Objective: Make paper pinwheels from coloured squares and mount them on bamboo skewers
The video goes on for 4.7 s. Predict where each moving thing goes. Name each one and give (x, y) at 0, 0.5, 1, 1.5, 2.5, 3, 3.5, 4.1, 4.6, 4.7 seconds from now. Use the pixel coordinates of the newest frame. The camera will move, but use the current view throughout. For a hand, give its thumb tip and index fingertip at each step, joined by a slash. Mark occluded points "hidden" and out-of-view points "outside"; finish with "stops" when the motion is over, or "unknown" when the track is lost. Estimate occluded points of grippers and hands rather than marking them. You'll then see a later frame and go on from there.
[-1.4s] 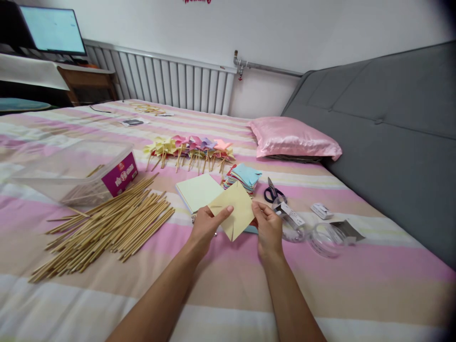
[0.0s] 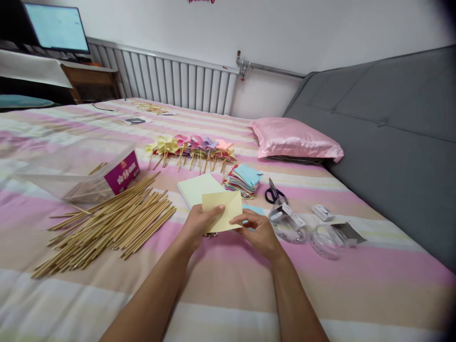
yellow paper pinwheel square: (223, 211) (226, 212) (228, 216) (244, 203) (228, 222) (229, 223) stops
left hand: (227, 206)/(226, 204) (228, 206)/(230, 211) (227, 205)/(231, 208) (216, 193)/(223, 195) (226, 206)/(230, 210) (230, 209)/(233, 213) (232, 211)/(235, 217) (233, 212)/(238, 219) (237, 225)/(238, 220) (238, 225)/(238, 221)
right hand: (234, 226)/(230, 223) (236, 219)/(236, 228) (247, 210)/(249, 200) (258, 205)/(257, 203) (242, 230)/(241, 230) (242, 238)/(241, 234) (240, 228)/(242, 233) stops

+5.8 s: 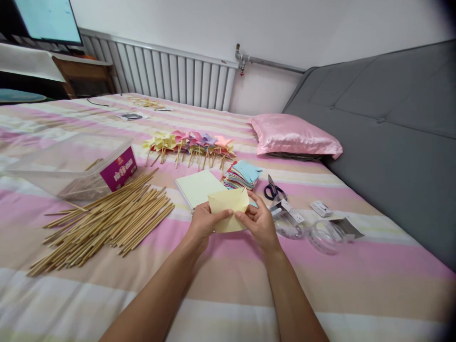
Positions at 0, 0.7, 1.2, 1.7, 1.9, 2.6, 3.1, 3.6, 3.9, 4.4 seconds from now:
yellow paper pinwheel square: (230, 208) (235, 218) (235, 216) (228, 210) (231, 217) (229, 220) (233, 222) (234, 225) (234, 224) (235, 214)
left hand: (236, 210)/(232, 201) (238, 214)/(236, 209) (234, 208)/(233, 204) (226, 204)/(226, 203) (229, 210)/(229, 207) (231, 212)/(230, 209) (239, 213)/(238, 213) (242, 221)/(240, 215) (241, 222)/(238, 212) (240, 213)/(234, 201)
right hand: (237, 212)/(246, 191) (241, 217)/(243, 197) (240, 215)/(249, 190) (251, 223)/(247, 201) (250, 218)/(246, 208) (244, 224)/(240, 223) (241, 220)/(244, 229) (242, 220)/(245, 228) (240, 219)/(244, 223) (241, 212)/(248, 190)

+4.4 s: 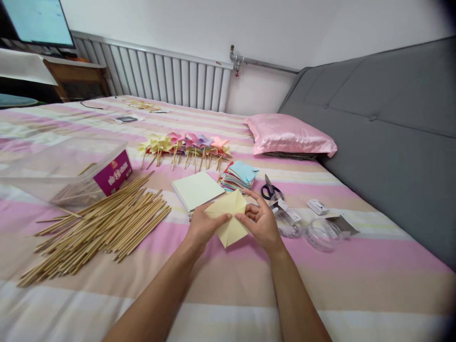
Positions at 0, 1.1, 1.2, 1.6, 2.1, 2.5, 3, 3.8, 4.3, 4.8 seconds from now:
yellow paper pinwheel square: (231, 216) (220, 209) (220, 209) (222, 206) (223, 204) (224, 204) (225, 204) (234, 214) (233, 220) (231, 218)
left hand: (236, 214)/(230, 202) (221, 205)/(217, 199) (221, 205)/(217, 199) (226, 205)/(220, 198) (230, 207)/(223, 199) (230, 207)/(224, 201) (227, 204)/(222, 199) (234, 211)/(236, 212) (238, 218)/(237, 214) (233, 215)/(231, 211)
right hand: (237, 213)/(244, 191) (229, 224)/(224, 221) (228, 223)/(226, 220) (231, 213)/(230, 217) (233, 208)/(234, 214) (232, 209)/(235, 216) (232, 209)/(247, 197) (239, 211)/(236, 210) (234, 217)/(236, 218) (236, 215)/(234, 215)

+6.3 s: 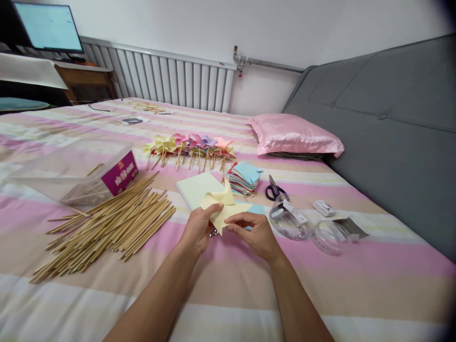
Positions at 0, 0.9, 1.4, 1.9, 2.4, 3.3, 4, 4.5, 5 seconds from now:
yellow paper pinwheel square: (224, 206) (229, 204) (229, 205) (230, 205) (239, 211) (241, 228) (220, 205) (223, 204) (227, 202)
left hand: (225, 204)/(224, 202) (233, 207)/(229, 210) (235, 208)/(232, 211) (232, 206)/(229, 205) (242, 213)/(240, 211) (243, 227)/(233, 233) (218, 203)/(217, 204) (224, 203)/(220, 211) (229, 205)/(225, 214)
right hand: (228, 226)/(225, 223) (237, 209)/(234, 213) (236, 210)/(234, 215) (233, 211)/(234, 208) (244, 209)/(243, 209) (240, 226)/(238, 223) (233, 227)/(227, 219) (227, 220)/(227, 221) (234, 211)/(232, 215)

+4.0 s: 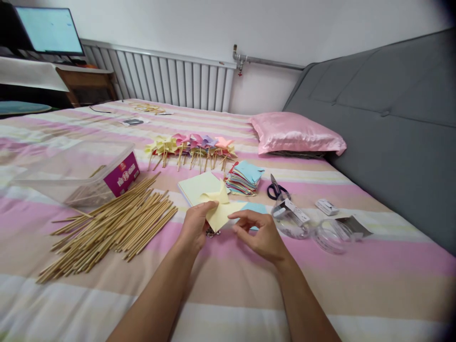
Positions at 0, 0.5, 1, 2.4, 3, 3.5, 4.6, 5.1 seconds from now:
yellow paper pinwheel square: (222, 205) (225, 204) (228, 202) (189, 196) (173, 247) (185, 249) (179, 258) (177, 263)
left hand: (220, 203)/(219, 203) (226, 203)/(222, 211) (231, 205)/(227, 214) (193, 201)/(191, 206) (174, 248)/(172, 246) (176, 245)/(180, 251) (179, 262)/(181, 255) (177, 266)/(176, 265)
right hand: (235, 226)/(229, 219) (229, 219)/(229, 220) (236, 210)/(234, 214) (217, 234)/(217, 216) (222, 243)/(215, 236) (219, 247)/(221, 238) (226, 252)/(219, 248) (226, 253)/(217, 249)

